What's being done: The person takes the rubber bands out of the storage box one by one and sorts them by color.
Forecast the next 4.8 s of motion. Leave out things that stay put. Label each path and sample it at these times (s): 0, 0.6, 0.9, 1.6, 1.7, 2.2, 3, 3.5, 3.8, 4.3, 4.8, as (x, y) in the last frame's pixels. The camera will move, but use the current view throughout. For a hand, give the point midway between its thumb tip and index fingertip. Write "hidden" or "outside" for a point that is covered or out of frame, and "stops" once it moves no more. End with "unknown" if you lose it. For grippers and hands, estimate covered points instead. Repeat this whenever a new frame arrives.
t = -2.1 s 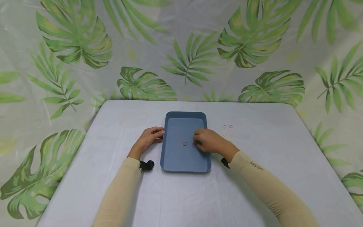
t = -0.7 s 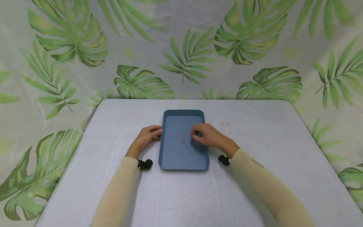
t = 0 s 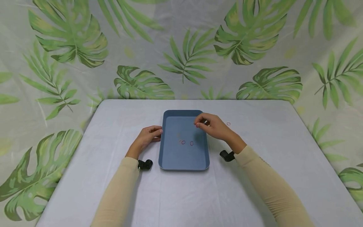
red rubber band: (195, 125) (215, 120) (222, 120) (240, 122) (240, 121) (236, 122) (235, 124) hidden hidden hidden (235, 124)
right hand: (198, 125) (216, 119) (225, 119) (241, 121) (242, 120) (238, 120) (238, 123) (231, 118) (219, 115) (204, 122) (192, 136)

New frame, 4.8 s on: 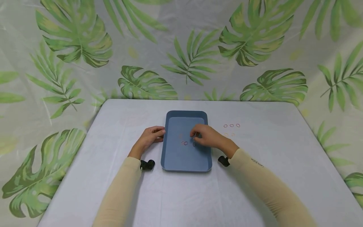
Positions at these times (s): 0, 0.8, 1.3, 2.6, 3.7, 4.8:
red rubber band: (195, 144) (194, 144) (194, 143) (204, 124) (245, 124) (246, 126)
right hand: (195, 137) (196, 141) (197, 143) (206, 124) (246, 123) (248, 125)

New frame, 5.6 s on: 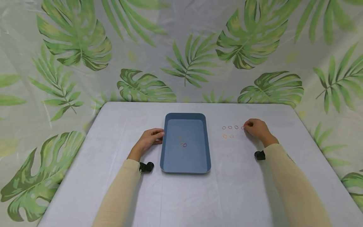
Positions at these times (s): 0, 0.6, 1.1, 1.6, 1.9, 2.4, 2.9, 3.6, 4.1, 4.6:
red rubber band: (184, 145) (184, 145) (184, 145) (184, 145) (184, 145) (184, 145) (185, 144) (185, 144) (189, 132) (202, 128)
right hand: (246, 127) (234, 121) (218, 120) (201, 125) (194, 134) (189, 141) (187, 142) (187, 142) (192, 131) (204, 128)

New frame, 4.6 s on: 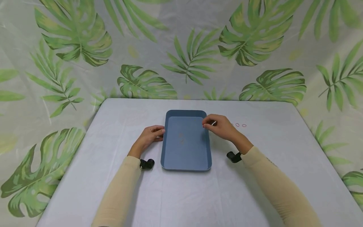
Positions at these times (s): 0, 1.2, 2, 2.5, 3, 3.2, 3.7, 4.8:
red rubber band: (203, 126) (251, 122) stops
right hand: (205, 125) (252, 121) (254, 124) (255, 125) (254, 124) (251, 120) (223, 111) (180, 126)

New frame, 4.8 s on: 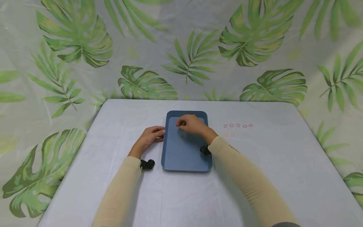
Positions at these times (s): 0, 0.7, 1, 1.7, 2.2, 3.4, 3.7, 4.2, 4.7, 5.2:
orange rubber band: (181, 136) (181, 135) (181, 135) (181, 133) (191, 127) (257, 130) (257, 134) (246, 134) (241, 134) (241, 135)
right hand: (180, 126) (183, 133) (183, 134) (183, 132) (194, 127) (258, 127) (258, 132) (248, 134) (244, 133) (244, 133)

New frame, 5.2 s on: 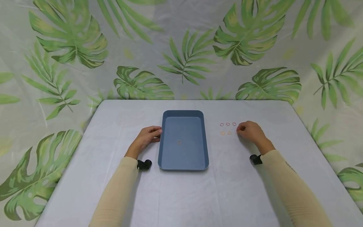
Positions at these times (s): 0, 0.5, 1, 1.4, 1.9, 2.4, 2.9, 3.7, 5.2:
orange rubber band: (180, 143) (180, 143) (180, 143) (180, 143) (180, 143) (180, 143) (179, 142) (179, 141) (245, 130)
right hand: (240, 132) (231, 126) (202, 125) (189, 130) (181, 135) (182, 139) (182, 139) (182, 139) (246, 129)

